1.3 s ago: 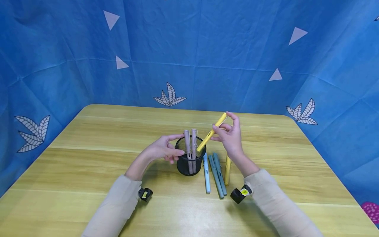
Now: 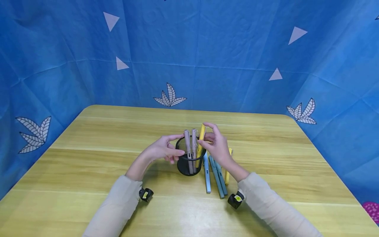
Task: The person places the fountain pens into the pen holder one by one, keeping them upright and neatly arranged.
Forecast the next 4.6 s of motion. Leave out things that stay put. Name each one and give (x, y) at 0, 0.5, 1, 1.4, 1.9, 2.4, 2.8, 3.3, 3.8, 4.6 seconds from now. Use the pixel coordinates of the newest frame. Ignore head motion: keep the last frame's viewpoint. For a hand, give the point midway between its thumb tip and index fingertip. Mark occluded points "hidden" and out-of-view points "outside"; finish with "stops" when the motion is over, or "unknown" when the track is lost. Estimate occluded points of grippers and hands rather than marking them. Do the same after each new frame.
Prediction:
right hand: (202, 132) (201, 134) (199, 137) (202, 133) (206, 134) (213, 137) (220, 139) (226, 145) (228, 148) (228, 152)

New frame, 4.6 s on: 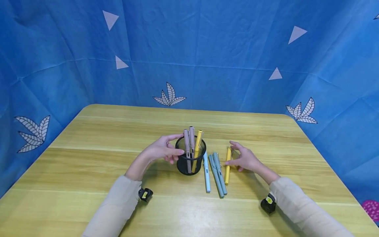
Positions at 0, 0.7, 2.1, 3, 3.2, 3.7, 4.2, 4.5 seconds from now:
yellow fountain pen: (228, 165) (228, 165) (230, 161) (227, 148) (226, 146) (224, 140) (218, 134) (214, 133)
right hand: (228, 151) (228, 149) (231, 148) (230, 135) (230, 133) (230, 127) (226, 122) (222, 121)

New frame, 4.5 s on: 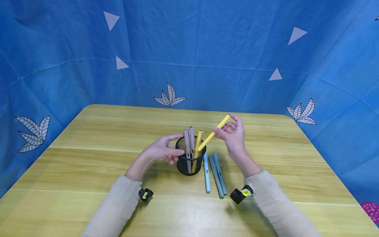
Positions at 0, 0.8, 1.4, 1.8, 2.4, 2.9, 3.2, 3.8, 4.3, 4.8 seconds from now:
yellow fountain pen: (214, 133) (204, 138) (201, 145) (201, 146) (198, 151) stops
right hand: (222, 121) (207, 127) (204, 132) (203, 134) (201, 139) (200, 139) (201, 138) (212, 137) (219, 141) (221, 145)

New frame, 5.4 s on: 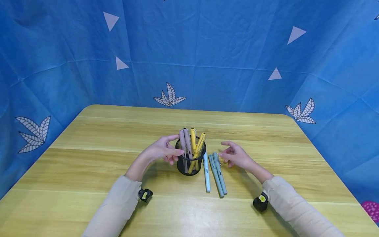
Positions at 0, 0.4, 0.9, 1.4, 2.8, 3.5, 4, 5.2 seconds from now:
gray-green fountain pen: (220, 173) (220, 173) (220, 173) (220, 173) (226, 168) (225, 157) (221, 150) (213, 136)
right hand: (221, 148) (220, 153) (217, 156) (216, 158) (223, 153) (225, 143) (223, 138) (219, 123)

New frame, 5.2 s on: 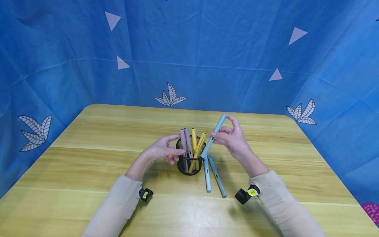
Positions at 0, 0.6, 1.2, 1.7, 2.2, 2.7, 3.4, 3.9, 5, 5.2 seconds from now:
gray-green fountain pen: (214, 136) (209, 136) (205, 141) (203, 146) (201, 150) (201, 153) stops
right hand: (220, 123) (213, 123) (209, 128) (206, 133) (204, 138) (205, 135) (214, 136) (216, 142) (213, 157) (212, 159)

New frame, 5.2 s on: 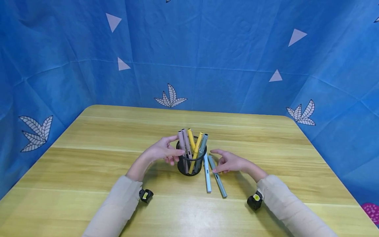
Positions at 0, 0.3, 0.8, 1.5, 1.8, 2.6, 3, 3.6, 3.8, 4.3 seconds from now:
gray-green fountain pen: (217, 177) (217, 177) (217, 176) (219, 176) (220, 175) (221, 169) (221, 164) (219, 153) (220, 148) (217, 139)
right hand: (212, 160) (212, 162) (210, 163) (213, 163) (215, 161) (218, 154) (219, 149) (221, 139) (223, 134) (224, 125)

